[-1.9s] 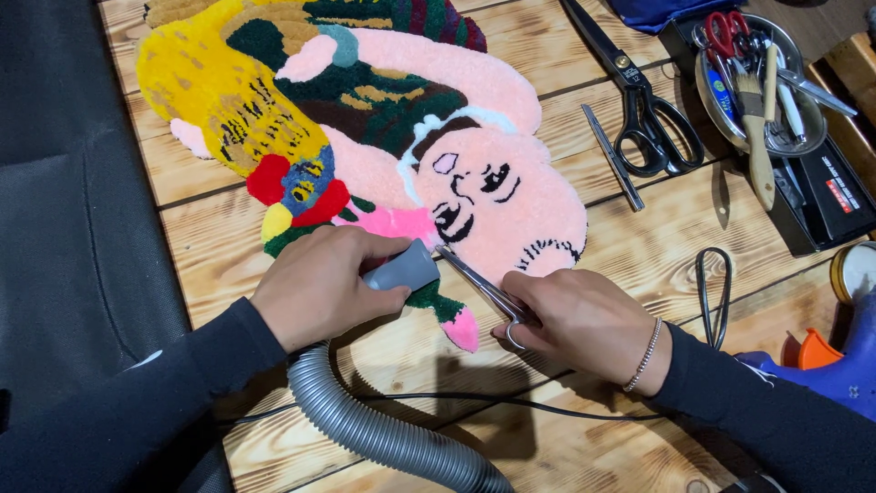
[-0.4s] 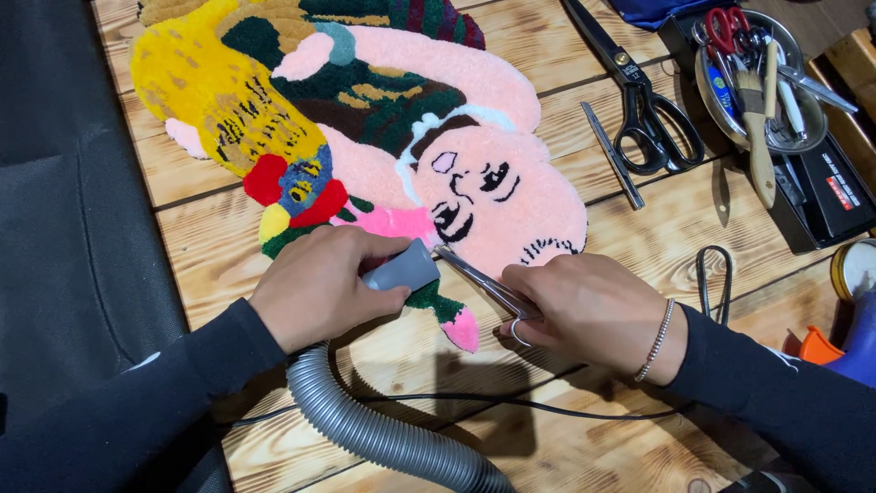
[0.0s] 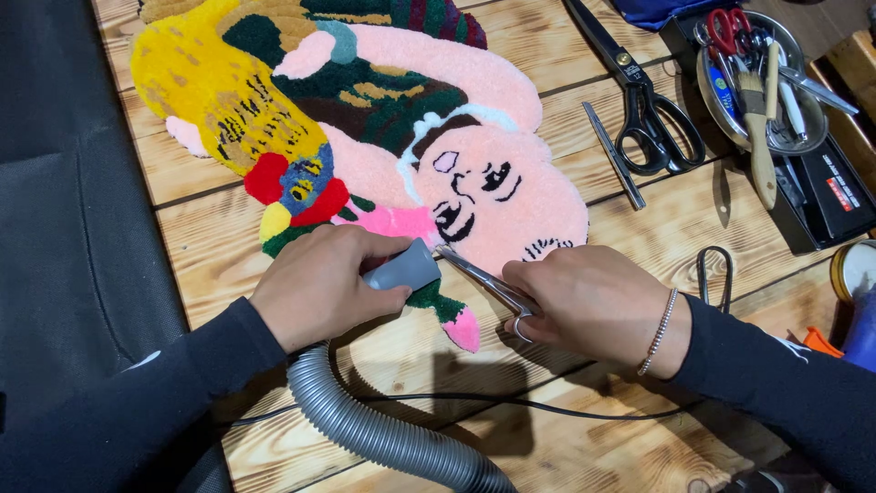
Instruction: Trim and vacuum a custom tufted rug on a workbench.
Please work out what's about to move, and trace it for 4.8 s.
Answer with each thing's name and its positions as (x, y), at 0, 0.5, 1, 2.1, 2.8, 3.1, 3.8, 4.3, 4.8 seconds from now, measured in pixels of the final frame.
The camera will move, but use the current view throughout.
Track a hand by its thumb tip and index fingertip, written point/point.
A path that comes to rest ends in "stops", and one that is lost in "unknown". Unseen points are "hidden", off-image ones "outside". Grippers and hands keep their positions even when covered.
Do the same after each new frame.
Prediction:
right hand: (513, 329)/(524, 296) (515, 333)/(517, 296) (515, 341)/(527, 304) (526, 325)/(523, 298) (513, 320)/(495, 276) (517, 318)/(515, 284) (512, 324)/(501, 285) (501, 320)/(490, 280) (486, 333)/(502, 293)

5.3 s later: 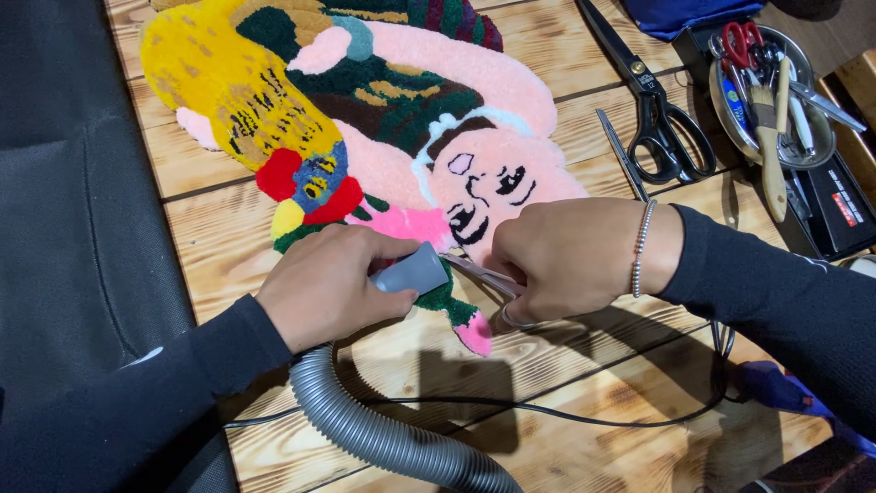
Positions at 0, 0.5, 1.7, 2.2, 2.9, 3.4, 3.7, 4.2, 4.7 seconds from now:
red handheld vacuum with grey hose: (345, 420) (354, 415) (385, 403) (367, 408) (365, 411) (362, 412) (362, 412) (391, 423) (363, 412)
slim silver scissors: (493, 279) (504, 279) (520, 281) (514, 282) (517, 283) (518, 283) (520, 279) (555, 255) (511, 289)
left hand: (414, 302)/(413, 248) (412, 287)/(421, 239) (413, 249)/(401, 217) (403, 260)/(391, 224) (408, 272)/(404, 233) (407, 271)/(401, 235) (405, 272)/(399, 233) (445, 293)/(446, 255) (404, 272)/(407, 225)
right hand: (490, 336)/(524, 299) (535, 324)/(534, 292) (545, 325)/(565, 307) (530, 318)/(552, 293) (537, 321)/(560, 296) (536, 321)/(558, 293) (543, 320)/(568, 298) (577, 300)/(605, 286) (526, 337)/(559, 330)

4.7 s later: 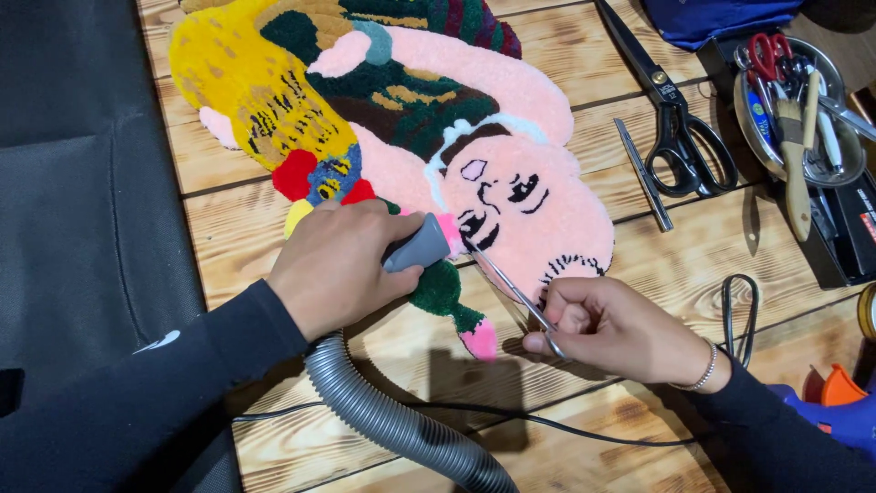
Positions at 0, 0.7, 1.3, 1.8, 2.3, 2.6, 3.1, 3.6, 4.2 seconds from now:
red handheld vacuum with grey hose: (367, 411) (339, 422) (371, 453) outside outside outside outside outside outside
slim silver scissors: (520, 297) (519, 318) (534, 313) (543, 320) (496, 277) (482, 288) (503, 252) (402, 272) (409, 64)
left hand: (413, 276)/(419, 229) (395, 289)/(410, 233) (434, 337)/(448, 283) (399, 392)/(423, 318) (421, 399)/(419, 352) (413, 399)/(404, 349) (293, 390)/(241, 328) outside outside
right hand: (533, 346)/(567, 341) (537, 368)/(572, 358) (544, 364)/(572, 368) (543, 357)/(553, 361) (479, 322)/(492, 315) (454, 347)/(474, 330) (465, 298)/(497, 294) (355, 347)/(377, 315) (344, 134)/(372, 126)

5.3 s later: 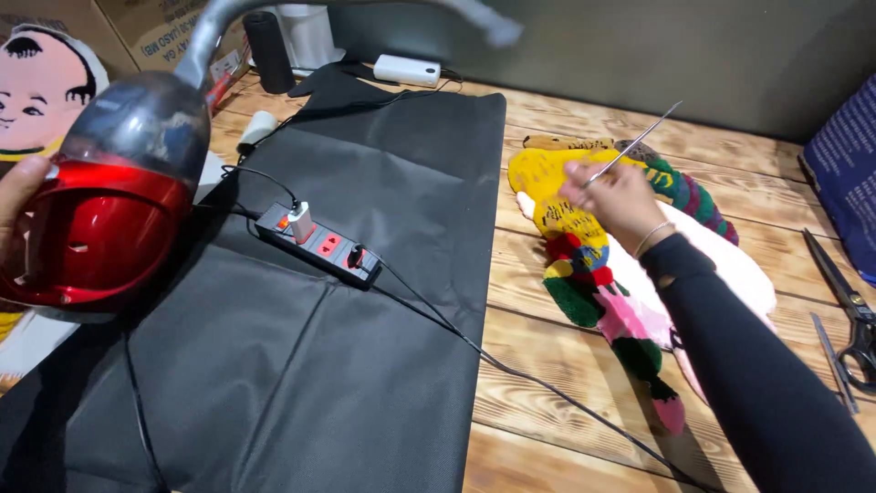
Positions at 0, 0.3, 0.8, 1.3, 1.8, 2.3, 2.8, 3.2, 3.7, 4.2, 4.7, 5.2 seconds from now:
red handheld vacuum with grey hose: (137, 137) (110, 165) (446, 40) stops
slim silver scissors: (624, 152) (599, 193) (616, 214) (644, 233) (657, 238) (663, 238) (679, 237) (678, 242) (678, 246) (663, 262) (664, 282) (658, 285)
colorful tufted rug: (627, 249) (627, 249) (627, 249) (593, 204) (606, 198) (610, 198) stops
left hand: (46, 174)/(94, 192) (37, 196)/(76, 190) (266, 138)/(234, 119) (546, 265)/(503, 279) (560, 210)/(558, 222) (599, 269)/(599, 263) (580, 269)/(587, 265) (580, 279)/(589, 273) (586, 278)/(594, 278) (589, 290)/(576, 286) (603, 302)/(595, 278) (600, 304)/(589, 279)
right hand: (587, 164)/(583, 166) (564, 214)/(561, 230) (603, 245)/(596, 254) (634, 262)/(625, 262) (651, 263)/(639, 267) (655, 266)/(643, 264) (670, 268)/(658, 259) (667, 275)/(655, 265) (667, 279)/(656, 269) (657, 293)/(645, 281) (626, 323)/(645, 305) (624, 332)/(644, 314)

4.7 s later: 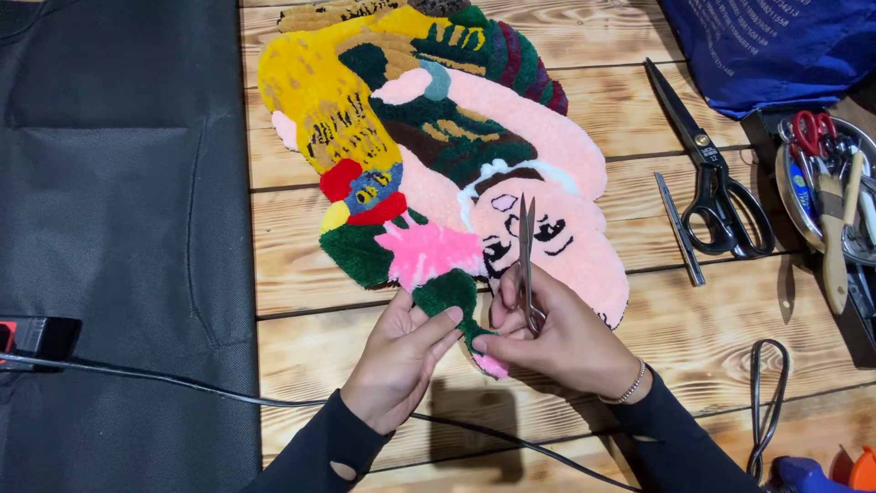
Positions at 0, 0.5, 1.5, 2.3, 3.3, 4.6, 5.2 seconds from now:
slim silver scissors: (527, 267) (522, 272) (533, 339) (597, 138) (575, 160) (588, 177) (547, 264)
colorful tufted rug: (438, 162) (435, 162) (437, 165) (472, 156) (458, 156) (456, 149) (454, 147)
left hand: (454, 313)/(447, 269) (453, 314)/(443, 268) (447, 299)/(455, 279) (502, 259)/(498, 234) (484, 237)/(490, 211) (495, 222)/(504, 200) (487, 225)/(490, 203)
right hand: (483, 344)/(507, 305) (483, 356)/(508, 318) (505, 356)/(515, 331) (555, 172)/(557, 202) (559, 213)/(546, 211) (612, 216)/(563, 206) (558, 322)/(567, 295)

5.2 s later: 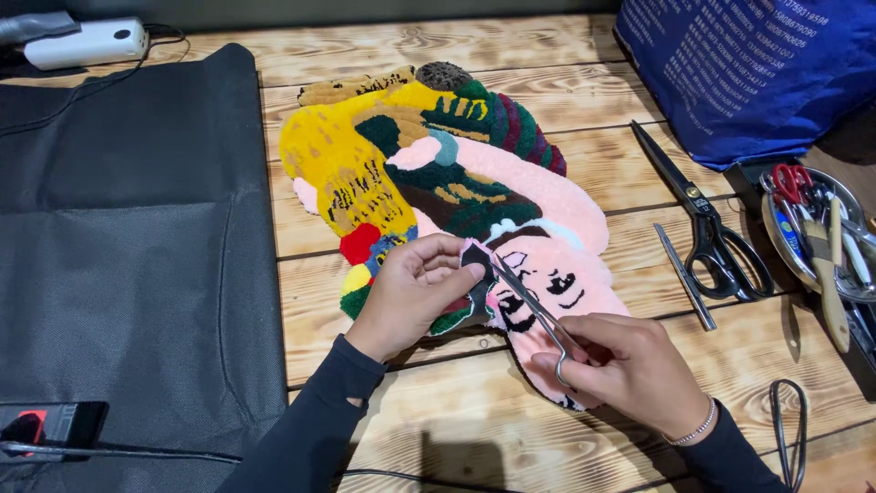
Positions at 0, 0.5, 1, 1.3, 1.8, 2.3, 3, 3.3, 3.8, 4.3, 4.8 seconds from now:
slim silver scissors: (534, 307) (530, 306) (523, 305) (543, 309) (532, 333) (525, 342) (509, 350) stops
left hand: (476, 274)/(477, 253) (474, 273)/(473, 253) (472, 277)/(485, 245) (466, 288)/(490, 263) (460, 305)/(474, 288) (456, 324)/(475, 304) (447, 318)/(462, 305) (448, 318)/(462, 303) (450, 321)/(471, 306) stops
right hand: (548, 362)/(554, 336) (546, 362)/(555, 333) (542, 359)/(550, 327) (549, 366)/(555, 322) (559, 383)/(563, 346) (544, 392)/(556, 357) (537, 400)/(542, 365) (531, 404)/(535, 368) (531, 404)/(536, 373) (530, 402)/(535, 371) (531, 405)/(529, 366)

